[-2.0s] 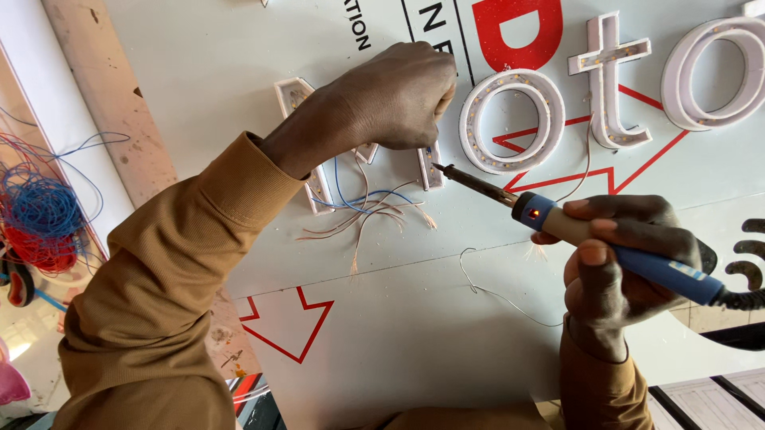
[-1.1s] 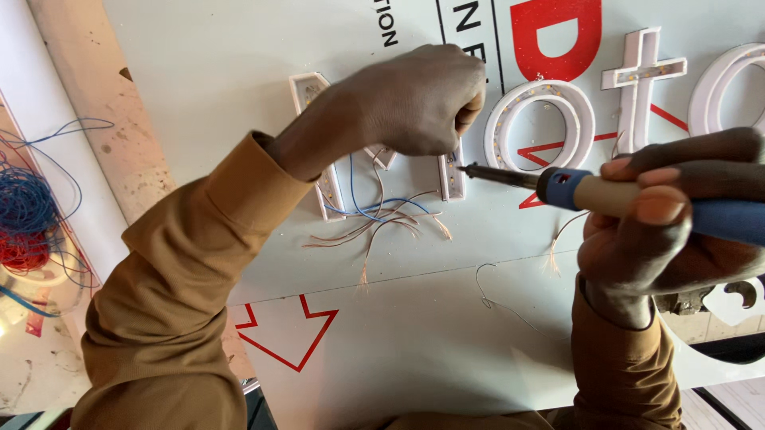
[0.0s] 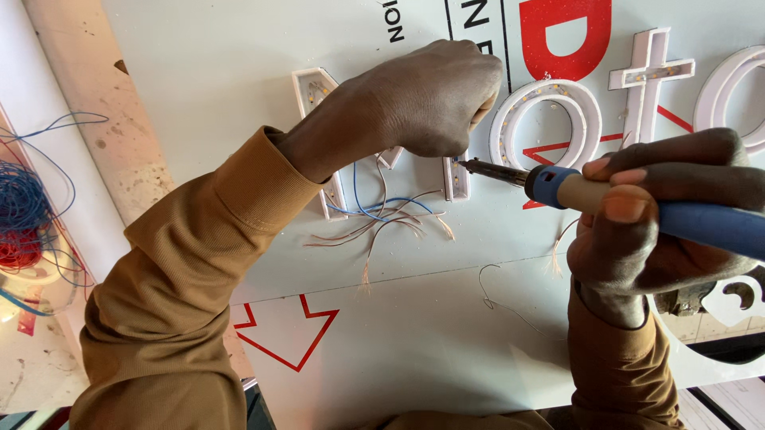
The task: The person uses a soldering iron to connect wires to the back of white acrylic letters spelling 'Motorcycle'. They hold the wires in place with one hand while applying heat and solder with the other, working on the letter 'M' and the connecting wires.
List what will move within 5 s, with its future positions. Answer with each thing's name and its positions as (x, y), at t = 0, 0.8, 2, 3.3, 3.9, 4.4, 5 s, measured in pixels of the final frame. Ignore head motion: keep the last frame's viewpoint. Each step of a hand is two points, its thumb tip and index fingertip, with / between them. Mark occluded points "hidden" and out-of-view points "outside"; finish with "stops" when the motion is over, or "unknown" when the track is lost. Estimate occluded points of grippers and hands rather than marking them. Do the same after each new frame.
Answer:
left hand: (431, 132)/(443, 106) (429, 128)/(434, 138) (437, 132)/(448, 111) (433, 130)/(447, 104) (431, 130)/(438, 123) (437, 129)/(447, 105) (435, 129)/(447, 105)
right hand: (629, 191)/(623, 194) (624, 188)/(623, 193) (617, 189)/(611, 192) (623, 186)/(625, 187) (605, 199)/(617, 171) (626, 188)/(629, 191) (631, 188)/(628, 193)

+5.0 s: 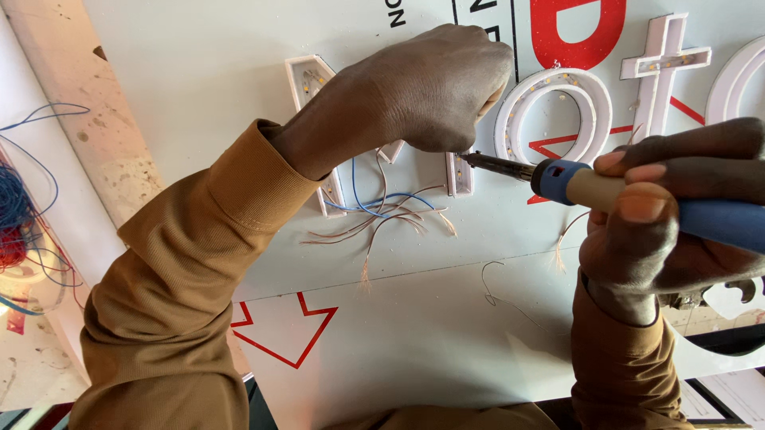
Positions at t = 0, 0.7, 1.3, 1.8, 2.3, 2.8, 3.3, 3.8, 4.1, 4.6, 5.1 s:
left hand: (438, 120)/(451, 94) (440, 121)/(445, 105) (438, 118)/(441, 112) (465, 117)/(473, 107) (461, 119)/(470, 110) (472, 142)/(477, 101) (483, 138)/(474, 108) (480, 132)/(474, 112) (457, 118)/(465, 105) (470, 131)/(468, 117) (469, 128)/(471, 116)
right hand: (653, 187)/(644, 190) (644, 187)/(641, 192) (642, 186)/(640, 181) (658, 195)/(650, 189) (656, 254)/(642, 185) (642, 192)/(628, 186) (652, 187)/(634, 184) (657, 187)/(640, 185) (660, 196)/(646, 187) (651, 189)/(639, 186) (645, 200)/(639, 192)

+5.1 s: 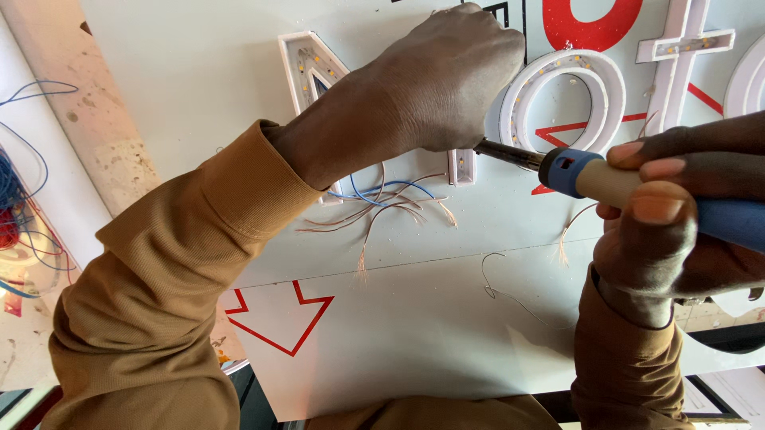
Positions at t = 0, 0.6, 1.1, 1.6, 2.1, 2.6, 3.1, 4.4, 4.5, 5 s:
blue and grey soldering iron: (604, 180) (606, 183) (683, 169) (725, 161) (754, 184) (763, 185) (752, 182) outside outside outside
short blue wire: hidden hidden (487, 108) (462, 143) (479, 151) (460, 126) hidden (491, 207) (480, 201) (501, 231)
left hand: (474, 114)/(476, 101) (434, 115)/(445, 110) (431, 139)/(433, 168) (424, 189)/(424, 231) (480, 227)/(449, 266) (477, 145)/(485, 127) (446, 116)/(453, 123) (493, 222)/(500, 218) (463, 198)/(515, 172) (498, 263)/(485, 263)

